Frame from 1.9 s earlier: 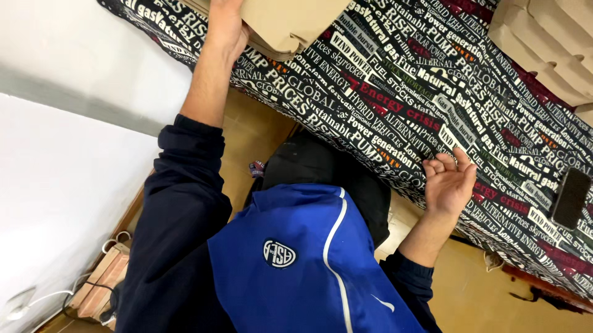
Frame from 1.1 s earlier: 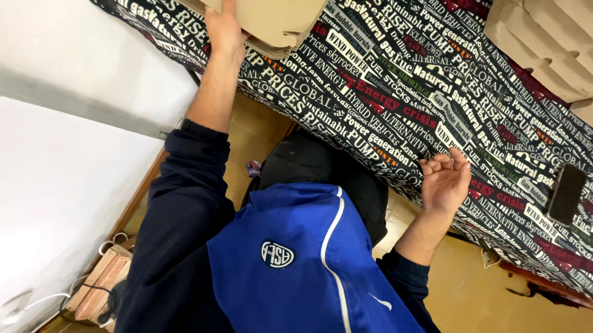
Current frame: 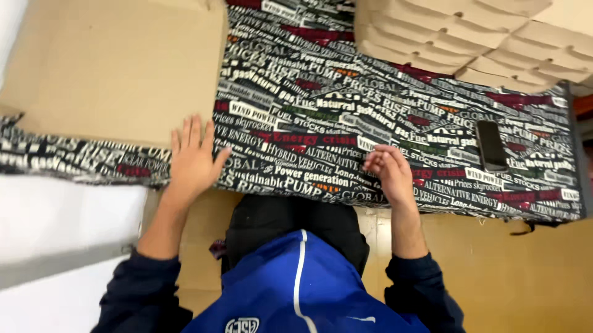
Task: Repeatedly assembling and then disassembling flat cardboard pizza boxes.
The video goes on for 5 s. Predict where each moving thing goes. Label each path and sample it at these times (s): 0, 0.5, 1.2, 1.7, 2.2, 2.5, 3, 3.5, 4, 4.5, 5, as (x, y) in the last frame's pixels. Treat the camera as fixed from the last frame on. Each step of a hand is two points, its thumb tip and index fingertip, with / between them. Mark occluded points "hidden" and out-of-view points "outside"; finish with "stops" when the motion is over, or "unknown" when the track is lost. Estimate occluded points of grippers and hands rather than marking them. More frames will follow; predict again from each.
stack of cardboard pizza boxes: (435, 7) (435, 7) outside outside outside outside (295, 88) (435, 127) (464, 98) (479, 111) (444, 143)
brown cardboard pizza box: hidden hidden hidden outside outside outside (303, 73) (451, 112) (485, 80) (494, 92) (458, 111)
left hand: (229, 148)/(211, 122) (217, 143)/(218, 138) outside outside outside outside (232, 142)/(254, 130) (332, 156)/(342, 141) (369, 133)/(372, 118) (431, 137)/(416, 94) (376, 157)/(353, 97)
right hand: (386, 154)/(376, 147) (531, 28)/(543, 21) outside outside/(553, 15) (510, 18)/(471, 9) (472, 61)/(446, 49) (490, 138)/(474, 124) (537, 146)/(525, 130) (555, 148)/(548, 137) (590, 172)/(592, 150) (476, 187)/(541, 167)

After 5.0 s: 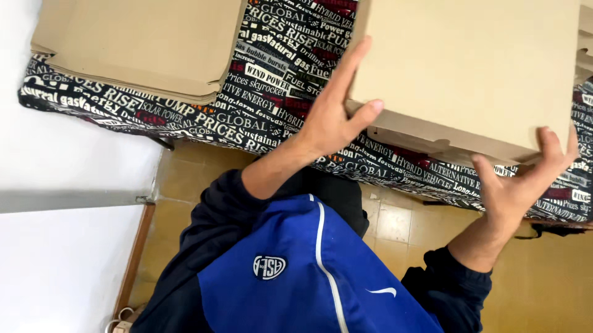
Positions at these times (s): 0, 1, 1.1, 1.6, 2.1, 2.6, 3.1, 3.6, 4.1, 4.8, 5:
brown cardboard pizza box: (468, 65) (249, 86) (240, 80) (137, 109) (198, 99) (238, 81) (262, 87) (263, 86) (260, 91) (268, 90) (264, 88)
left hand: (379, 103)/(365, 42) (179, 136)/(157, 122) (164, 140)/(141, 123) outside (59, 90)/(78, 68) (119, 15)/(147, 17) (183, 17)/(198, 26) (162, 35)/(161, 21) (222, 162)/(201, 143) (222, 154)/(205, 135) (206, 158)/(201, 137)
right hand: (476, 151)/(544, 131) (318, 136)/(342, 120) (330, 130)/(358, 115) (361, 98)/(358, 91) (347, 130)/(351, 117) (342, 136)/(350, 120) (344, 135)/(352, 119) (338, 137)/(347, 119) (321, 149)/(331, 142) (329, 144)/(337, 138) (328, 144)/(337, 139)

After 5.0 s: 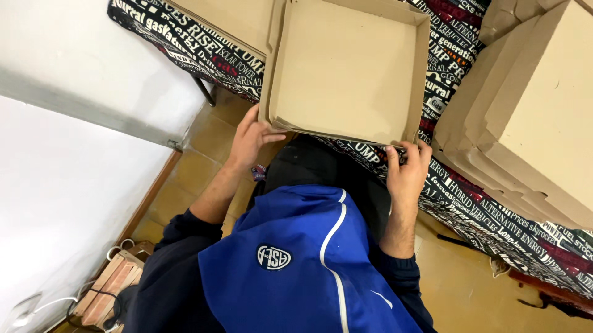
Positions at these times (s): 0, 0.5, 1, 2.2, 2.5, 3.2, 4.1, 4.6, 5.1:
brown cardboard pizza box: (347, 69) (361, 80) (348, 94) (331, 100) (332, 87) (351, 81) (340, 83) (351, 91) (333, 104)
left hand: (266, 122)/(266, 100) (310, 132)/(307, 126) (288, 97)/(285, 100) (207, 71)/(242, 79) (256, 89)/(252, 84) (257, 85)/(255, 74) (295, 123)/(297, 112) (239, 86)/(246, 77) (257, 91)/(255, 95)
right hand: (390, 145)/(400, 143) (380, 165)/(381, 156) (364, 158)/(381, 150) (387, 143)/(409, 115) (457, 134)/(434, 96) (394, 137)/(413, 111) (384, 130)/(409, 112) (410, 134)/(430, 115) (409, 135)/(425, 106)

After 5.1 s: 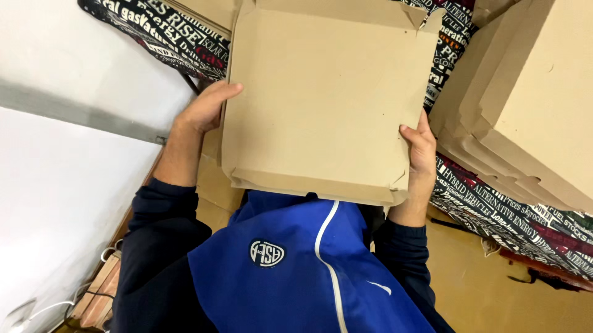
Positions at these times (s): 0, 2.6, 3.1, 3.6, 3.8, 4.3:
brown cardboard pizza box: (324, 97) (248, 10) outside outside stops
left hand: (245, 87)/(244, 90) (183, 20)/(159, 10) unknown
right hand: (403, 126)/(418, 96) (400, 125)/(397, 112) (399, 125)/(396, 113) (395, 126)/(392, 116) (392, 126)/(390, 117) (540, 184)/(559, 182)

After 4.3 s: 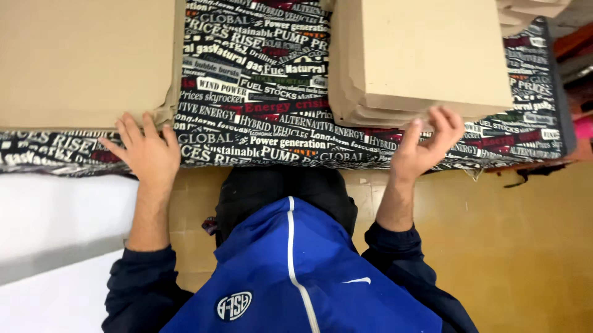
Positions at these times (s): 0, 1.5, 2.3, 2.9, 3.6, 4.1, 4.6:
brown cardboard pizza box with grease spots: (434, 48) (377, 56) (358, 66) (190, 143) (233, 118) (222, 93) (224, 97)
left hand: (164, 126)/(144, 111) (269, 120)/(268, 98) (250, 169)/(234, 131) outside/(3, 231) (162, 196)/(147, 172) (148, 151)/(140, 131) (158, 158)/(140, 146)
right hand: (421, 119)/(430, 110) (398, 145)/(434, 127) (417, 134)/(454, 124) (341, 122)/(339, 115) (324, 194)/(336, 152) (294, 145)/(305, 121) (281, 154)/(282, 140)

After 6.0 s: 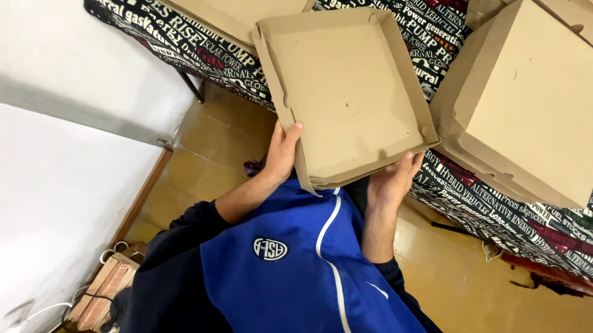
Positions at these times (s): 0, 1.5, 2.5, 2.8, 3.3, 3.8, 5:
brown cardboard pizza box with grease spots: (345, 97) (310, 62) (342, 80) (342, 87) (342, 96) (342, 97) (319, 88)
left hand: (301, 120)/(295, 107) (229, 69)/(233, 60) (242, 63)/(237, 51) (230, 70)/(238, 64) (234, 90)/(243, 85) (231, 89)/(252, 93) (219, 43)/(221, 34)
right hand: (411, 154)/(427, 153) (422, 138)/(383, 103) (378, 145)/(384, 135) (405, 148)/(387, 125) (387, 190)/(380, 158) (350, 183)/(362, 162) (382, 134)/(379, 124)

